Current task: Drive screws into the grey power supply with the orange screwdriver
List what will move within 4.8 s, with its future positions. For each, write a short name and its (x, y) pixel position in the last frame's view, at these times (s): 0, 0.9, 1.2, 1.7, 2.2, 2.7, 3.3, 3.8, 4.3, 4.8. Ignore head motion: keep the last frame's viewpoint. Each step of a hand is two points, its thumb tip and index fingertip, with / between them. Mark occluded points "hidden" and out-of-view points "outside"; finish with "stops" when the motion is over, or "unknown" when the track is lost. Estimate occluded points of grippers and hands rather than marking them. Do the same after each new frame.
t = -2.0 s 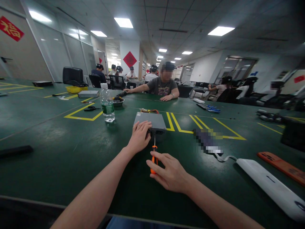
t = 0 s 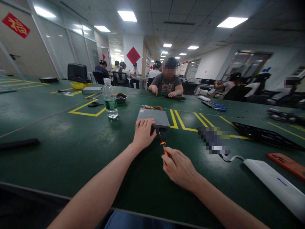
orange and black screwdriver: (165, 151) (165, 146) (165, 146) (164, 147) (164, 146) (163, 147) (173, 148) (185, 143) (182, 141) (178, 144)
right hand: (166, 161)/(162, 157) (164, 160)/(162, 154) (163, 159)/(160, 155) (162, 159)/(158, 154) (163, 158)/(160, 154) (161, 156)/(163, 153) (171, 155)/(171, 151) (187, 148)/(189, 143) (183, 147)/(186, 142) (177, 153)/(176, 149)

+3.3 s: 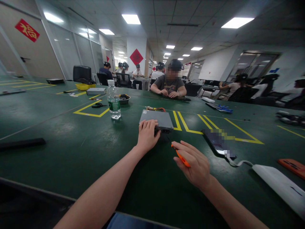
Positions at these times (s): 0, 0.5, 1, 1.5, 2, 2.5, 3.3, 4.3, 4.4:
orange and black screwdriver: (177, 151) (190, 146) (187, 144) (182, 147) (172, 153) (170, 154) (177, 151) (176, 149) (180, 151)
left hand: (159, 131)/(159, 126) (158, 131)/(159, 125) (158, 132)/(159, 126) (158, 132)/(159, 126) (156, 133)/(159, 126) (152, 132)/(154, 125) (142, 121)/(139, 116) (155, 130)/(158, 124) (155, 130)/(158, 124)
right hand: (175, 159)/(175, 154) (192, 152)/(194, 147) (188, 150)/(191, 145) (181, 156)/(180, 153) (169, 167)/(167, 160) (167, 168)/(164, 162) (176, 156)/(172, 153) (175, 157)/(175, 155) (178, 156)/(181, 156)

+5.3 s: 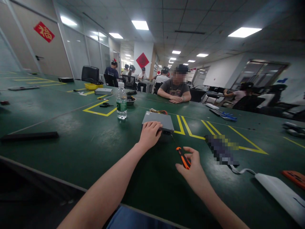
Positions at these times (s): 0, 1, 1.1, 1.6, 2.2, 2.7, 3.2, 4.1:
orange and black screwdriver: (182, 155) (174, 154) (174, 154) (173, 154) (174, 152) (173, 152) (174, 153) (177, 154)
right hand: (177, 160)/(182, 150) (171, 166)/(168, 156) (172, 165)/(170, 155) (173, 168)/(168, 156) (173, 166)/(171, 158) (173, 168)/(170, 157) (172, 163)/(171, 156) (174, 162)/(172, 159)

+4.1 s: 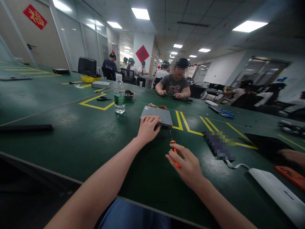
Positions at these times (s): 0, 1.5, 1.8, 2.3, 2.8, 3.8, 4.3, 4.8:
orange and black screwdriver: (174, 149) (178, 145) (180, 143) (171, 142) (171, 142) (162, 144) stops
right hand: (171, 156)/(170, 153) (177, 155)/(175, 151) (180, 151)/(181, 148) (172, 152)/(171, 148) (171, 152)/(167, 149) (163, 160)/(160, 151) stops

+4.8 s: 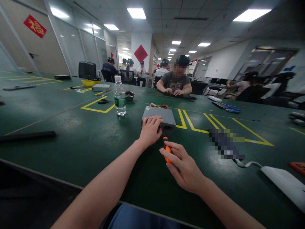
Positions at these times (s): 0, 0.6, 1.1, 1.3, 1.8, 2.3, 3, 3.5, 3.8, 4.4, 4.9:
right hand: (169, 163)/(162, 151) (167, 163)/(161, 151) (165, 163)/(161, 153) (166, 162)/(162, 151) (164, 165)/(159, 154) (165, 159)/(164, 153) (169, 150)/(163, 148) (171, 152)/(163, 149) (167, 153)/(165, 147) (168, 154)/(160, 148) (166, 153)/(163, 149)

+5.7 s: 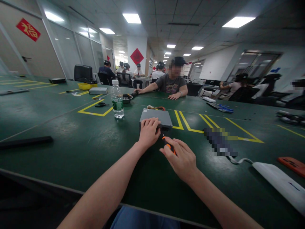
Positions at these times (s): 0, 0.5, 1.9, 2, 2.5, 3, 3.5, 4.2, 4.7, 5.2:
orange and black screwdriver: (168, 144) (170, 143) (183, 141) (182, 142) (183, 143) (181, 145) (182, 144) (180, 146) stops
right hand: (164, 150)/(164, 149) (171, 151)/(167, 147) (183, 148)/(181, 145) (181, 149)/(179, 146) (181, 150)/(179, 147) (181, 154)/(179, 150) (181, 154)/(178, 150) stops

